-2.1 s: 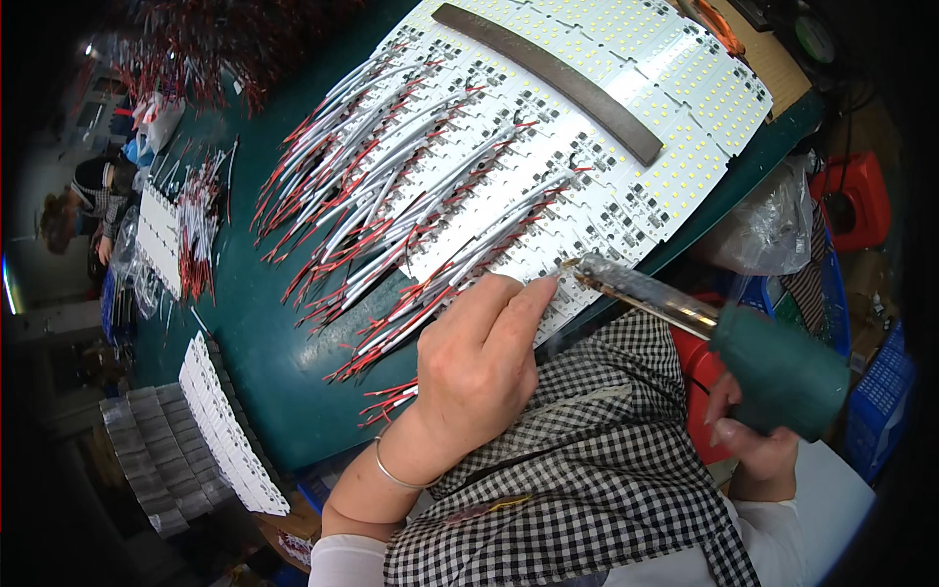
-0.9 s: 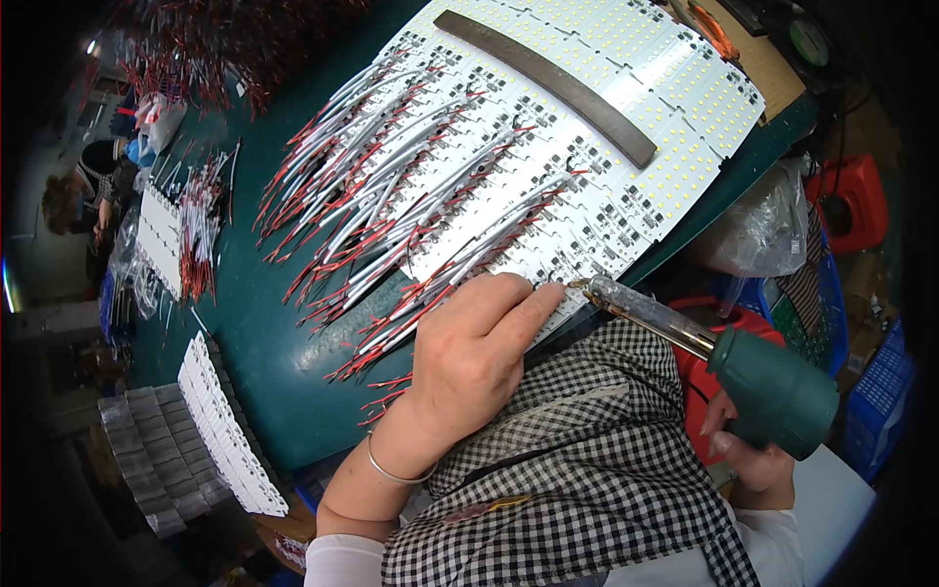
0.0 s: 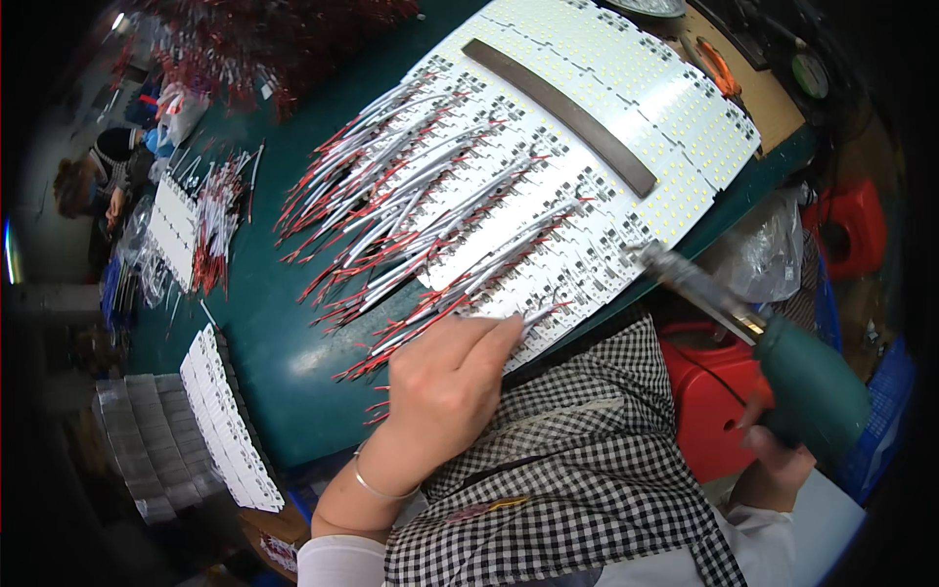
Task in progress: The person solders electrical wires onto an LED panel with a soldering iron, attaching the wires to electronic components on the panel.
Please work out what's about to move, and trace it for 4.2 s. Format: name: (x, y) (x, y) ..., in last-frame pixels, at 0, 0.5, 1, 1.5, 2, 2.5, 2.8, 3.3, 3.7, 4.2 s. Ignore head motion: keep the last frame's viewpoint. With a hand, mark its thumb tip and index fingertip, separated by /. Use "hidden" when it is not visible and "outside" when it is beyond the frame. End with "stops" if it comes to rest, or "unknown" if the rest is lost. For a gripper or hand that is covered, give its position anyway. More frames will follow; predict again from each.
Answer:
green soldering gun: (800, 374) (790, 297) (762, 272) (768, 280) (753, 277) (782, 343) (775, 373) (770, 380) (765, 380) (756, 371)
handful of white and red wires: hidden hidden (234, 221) (220, 226) (246, 315) (313, 325) (538, 361) (566, 347) stops
left hand: (497, 344)/(521, 324) (245, 245)/(234, 241) (259, 228)/(241, 229) (236, 227)/(232, 227) (224, 280)/(224, 273) (352, 304)/(346, 269) (500, 358)/(550, 314) (534, 338)/(576, 287) (539, 335)/(575, 286) (534, 344)/(579, 287)
right hand: (747, 435)/(786, 356) (755, 377)/(775, 296) (739, 363)/(756, 283) (731, 371)/(763, 280) (731, 363)/(748, 284) (733, 415)/(756, 337) (731, 439)/(754, 357) (727, 433)/(746, 363) (724, 434)/(744, 369) (723, 426)/(729, 372)

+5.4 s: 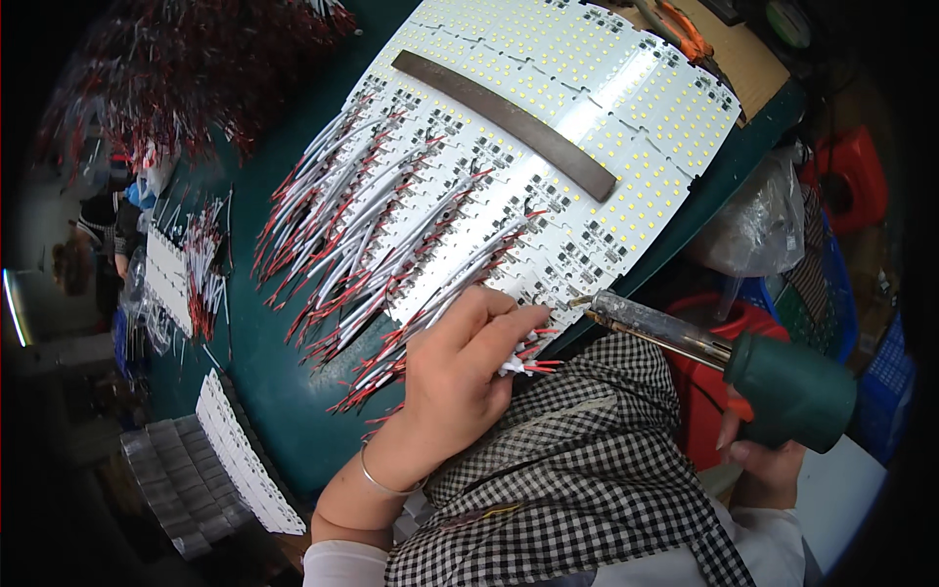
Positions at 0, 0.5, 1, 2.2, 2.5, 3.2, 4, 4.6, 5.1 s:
green soldering gun: (772, 384) (750, 391) (792, 380) (785, 358) (775, 360) (772, 357) (772, 344) (756, 366) (743, 364)
handful of white and red wires: (521, 360) (538, 367) (546, 372) (538, 356) (539, 360) (540, 350) (518, 371) (535, 343) (537, 344)
left hand: (492, 352)/(537, 308) (507, 349)/(542, 313) (511, 351)/(543, 313) (510, 325)/(539, 288) (511, 330)/(541, 291) (507, 328)/(534, 289) (490, 348)/(525, 309) (493, 344)/(534, 293) (498, 341)/(536, 292)
right hand: (727, 453)/(751, 366) (705, 456)/(721, 386) (724, 447)/(746, 377) (735, 432)/(760, 346) (728, 434)/(752, 347) (727, 429)/(749, 343) (720, 424)/(742, 336) (710, 443)/(719, 385) (706, 435)/(712, 381)

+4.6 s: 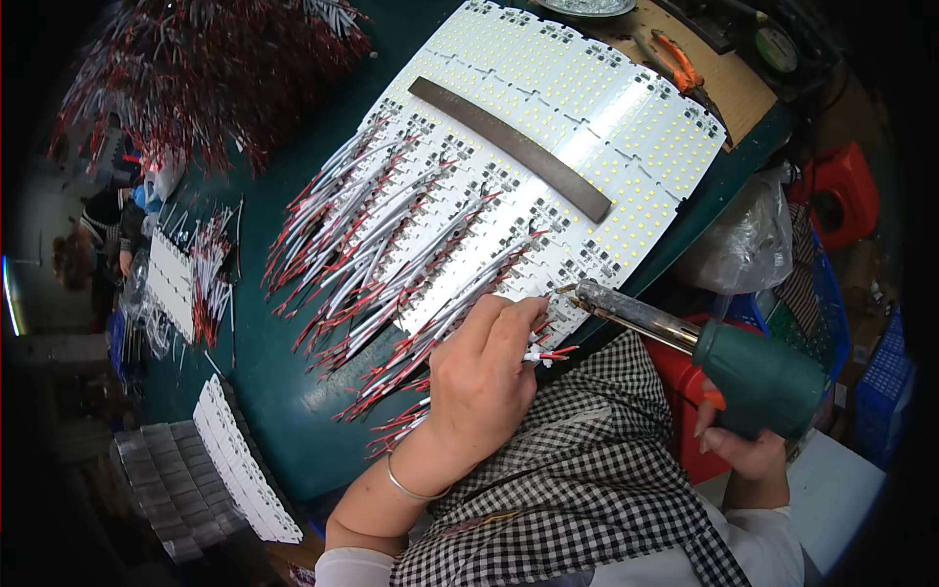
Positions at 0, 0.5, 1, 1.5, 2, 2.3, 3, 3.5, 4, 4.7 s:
green soldering gun: (744, 371) (731, 370) (761, 363) (762, 383) (737, 399) (755, 400) (822, 348) (781, 357) (771, 360) (760, 360)
handful of white and red wires: (537, 352) (538, 353) (535, 353) (538, 366) (541, 371) (544, 371) (448, 381) (548, 349) (556, 353) (557, 351)
left hand: (497, 354)/(537, 305) (502, 351)/(539, 304) (497, 352)/(538, 306) (509, 345)/(551, 311) (525, 346)/(551, 312) (523, 350)/(555, 310) (492, 345)/(467, 298) (519, 328)/(553, 287) (526, 331)/(556, 293) (522, 336)/(551, 287)
right hand: (702, 446)/(709, 389) (698, 438)/(701, 386) (721, 437)/(733, 355) (720, 451)/(733, 381) (700, 455)/(715, 390) (701, 462)/(715, 398) (767, 416)/(780, 340) (734, 429)/(752, 351) (728, 428)/(741, 352) (719, 428)/(733, 357)

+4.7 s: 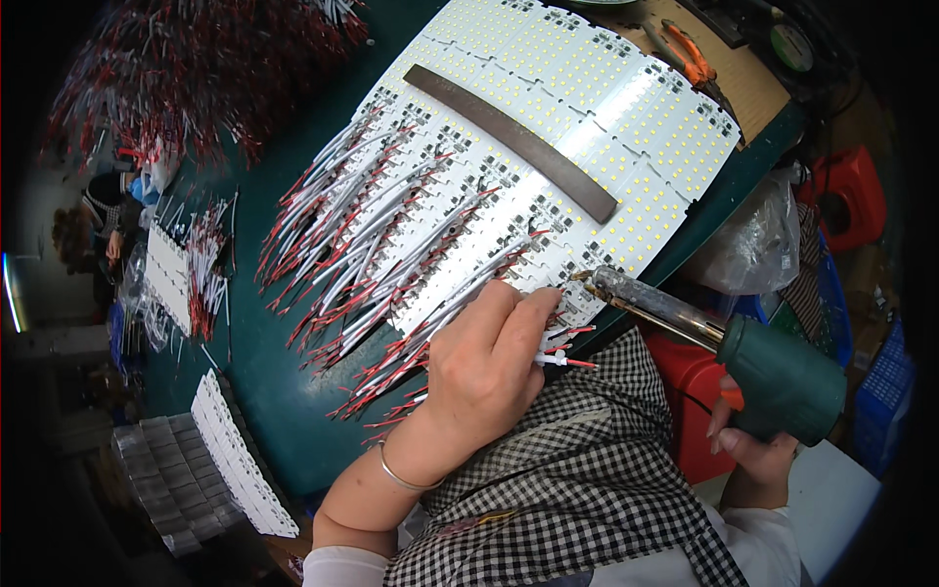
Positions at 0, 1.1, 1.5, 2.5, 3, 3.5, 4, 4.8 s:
green soldering gun: (764, 371) (792, 360) (784, 384) (781, 390) (843, 383) (798, 363) (790, 369) (767, 363)
handful of white and red wires: (555, 357) (557, 357) (553, 362) (565, 368) (492, 341) (555, 345) (564, 344) (566, 349)
left hand: (518, 339)/(550, 290) (518, 335)/(548, 293) (523, 332)/(555, 294) (544, 333)/(561, 301) (498, 326)/(524, 279) (529, 321)/(571, 268) (518, 323)/(573, 274) (526, 330)/(576, 275)
right hand: (718, 440)/(737, 366) (738, 445)/(758, 351) (735, 455)/(747, 381) (717, 456)/(736, 385) (762, 443)/(801, 363) (744, 440)/(766, 361) (741, 438)/(759, 360) (724, 427)/(740, 377)

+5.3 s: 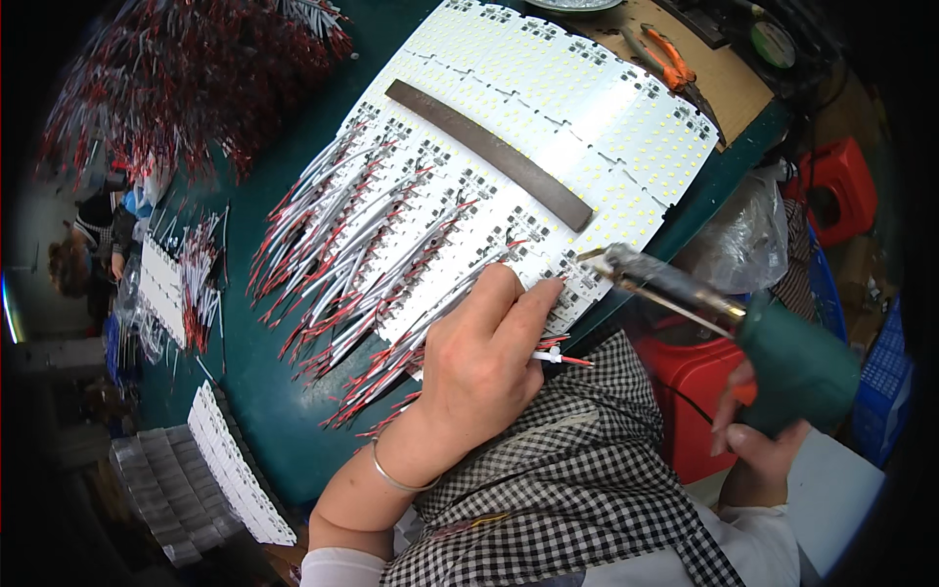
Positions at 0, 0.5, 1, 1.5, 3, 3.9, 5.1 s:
green soldering gun: (784, 357) (789, 373) (772, 381) (756, 389) (715, 50) stops
dark flat metal bar: (496, 150) (496, 150) (496, 150) (496, 150) (496, 150) (469, 134) hidden
handful of white and red wires: (552, 355) (538, 344) (536, 341) (552, 354) (263, 359) (237, 247) hidden
left hand: (512, 335)/(557, 282) (517, 328)/(551, 281) (509, 330)/(566, 286) (513, 329)/(565, 288) (259, 368)/(254, 346) (232, 260)/(231, 261) (556, 473)/(560, 448)
right hand: (731, 430)/(748, 365) (737, 447)/(750, 374) (724, 448)/(737, 384) (709, 453)/(726, 395) (710, 67)/(714, 51) (502, 179)/(531, 154) (646, 100)/(644, 67)

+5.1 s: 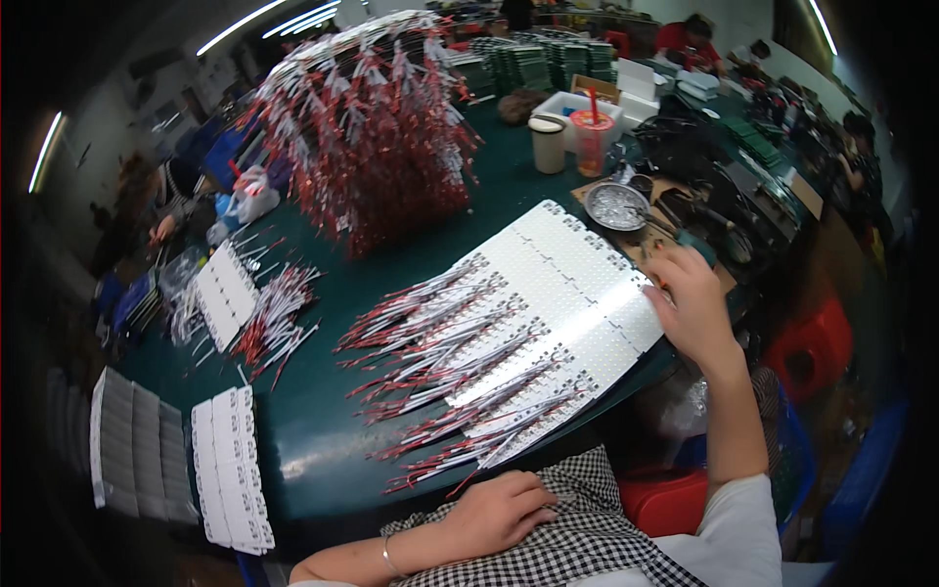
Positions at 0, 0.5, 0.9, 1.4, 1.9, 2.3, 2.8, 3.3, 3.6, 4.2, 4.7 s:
stack of wired white LED panels: (536, 330) (554, 341) (551, 331) (570, 317) (539, 359) (493, 407) (478, 414) stops
white LED panel with wires: (572, 286) (591, 313) (588, 313) (644, 295) (586, 390) (511, 434) (505, 444) (507, 447) (497, 416) (500, 424) (490, 389)
left hand: (553, 518)/(559, 500) (554, 454)/(572, 450) (550, 448)/(576, 444) (562, 456)/(586, 443) (454, 406)/(436, 374) (402, 401)/(395, 380) (371, 444)/(359, 424) (402, 484)/(378, 452) (400, 453)/(381, 429) (388, 492)/(363, 452) (373, 478)/(349, 430)
right hand: (648, 294)/(651, 276) (471, 294)/(493, 259) (473, 288)/(489, 250) (500, 257)/(536, 209) (555, 241)/(612, 249) (545, 350)/(595, 340) (620, 387)/(634, 373) (617, 444)/(630, 398) (597, 413)/(614, 370) (624, 429)/(639, 414) (610, 412)/(619, 390)

